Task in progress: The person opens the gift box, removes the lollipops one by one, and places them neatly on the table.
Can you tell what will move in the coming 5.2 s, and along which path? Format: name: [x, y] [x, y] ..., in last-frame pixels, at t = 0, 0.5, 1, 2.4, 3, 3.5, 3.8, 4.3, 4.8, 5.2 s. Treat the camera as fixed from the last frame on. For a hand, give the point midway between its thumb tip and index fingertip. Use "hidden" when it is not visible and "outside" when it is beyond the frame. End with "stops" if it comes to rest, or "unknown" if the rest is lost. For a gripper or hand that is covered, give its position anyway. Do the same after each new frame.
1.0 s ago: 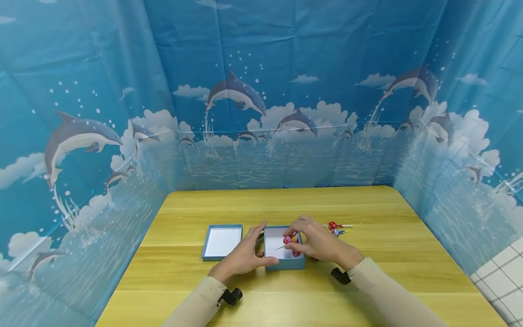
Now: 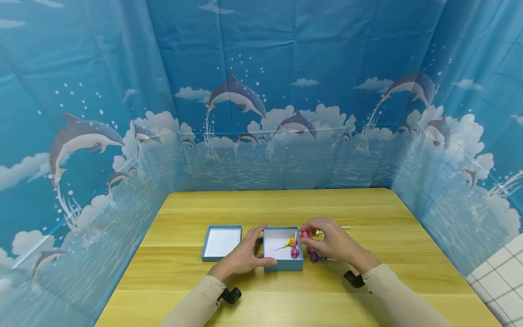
pink lollipop: [304, 235] [315, 235] [323, 233] hidden [336, 241] stops
right hand: [308, 237] [320, 237] [329, 235] [342, 242] [342, 242] [342, 242] [343, 243] [343, 242] [341, 241] [326, 239]

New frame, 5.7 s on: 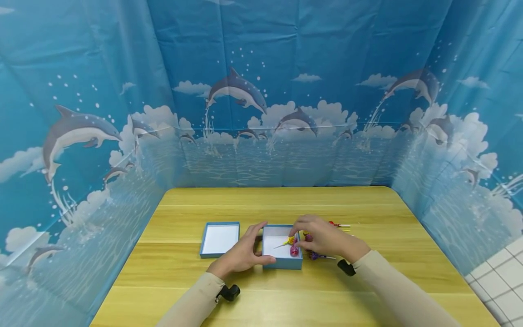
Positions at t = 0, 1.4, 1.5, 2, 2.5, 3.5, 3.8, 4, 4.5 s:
pink lollipop: [294, 251] hidden hidden hidden hidden [288, 235] [293, 235] [298, 235] [313, 235]
right hand: [301, 242] [291, 254] [290, 253] [285, 248] [280, 243] [292, 240] [298, 236] [302, 237] [319, 236]

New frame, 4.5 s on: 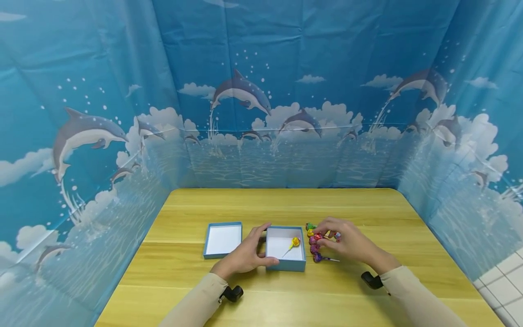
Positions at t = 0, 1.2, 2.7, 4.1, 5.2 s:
pink lollipop: [317, 237] [345, 247] [341, 250] hidden hidden
right hand: [323, 238] [350, 247] [348, 245] [302, 240] [296, 248]

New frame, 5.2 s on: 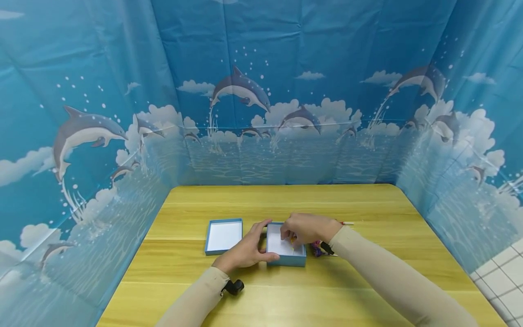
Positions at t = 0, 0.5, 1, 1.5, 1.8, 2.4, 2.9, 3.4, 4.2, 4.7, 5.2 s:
yellow-orange lollipop: hidden [294, 241] [289, 238] [286, 236] [285, 236] [288, 236] [293, 231] [301, 230] [316, 231] [321, 234] [328, 237]
right hand: [296, 244] [300, 246] [294, 242] [290, 239] [290, 239] [294, 237] [297, 234] [308, 232] [322, 232] [327, 235] [334, 238]

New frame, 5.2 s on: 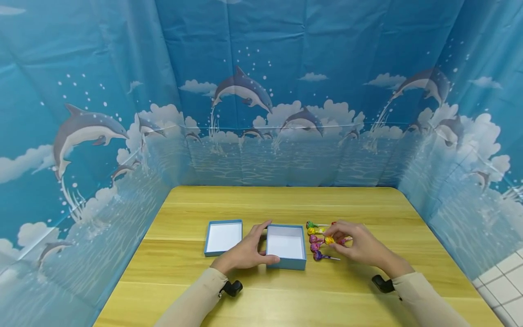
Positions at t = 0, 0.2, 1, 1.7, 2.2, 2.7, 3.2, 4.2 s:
yellow-orange lollipop: [329, 240] [332, 241] [343, 248] [346, 254] [348, 257] stops
right hand: [335, 241] [337, 243] [348, 249] [351, 256] [351, 258] [352, 259] [353, 259] [355, 254]

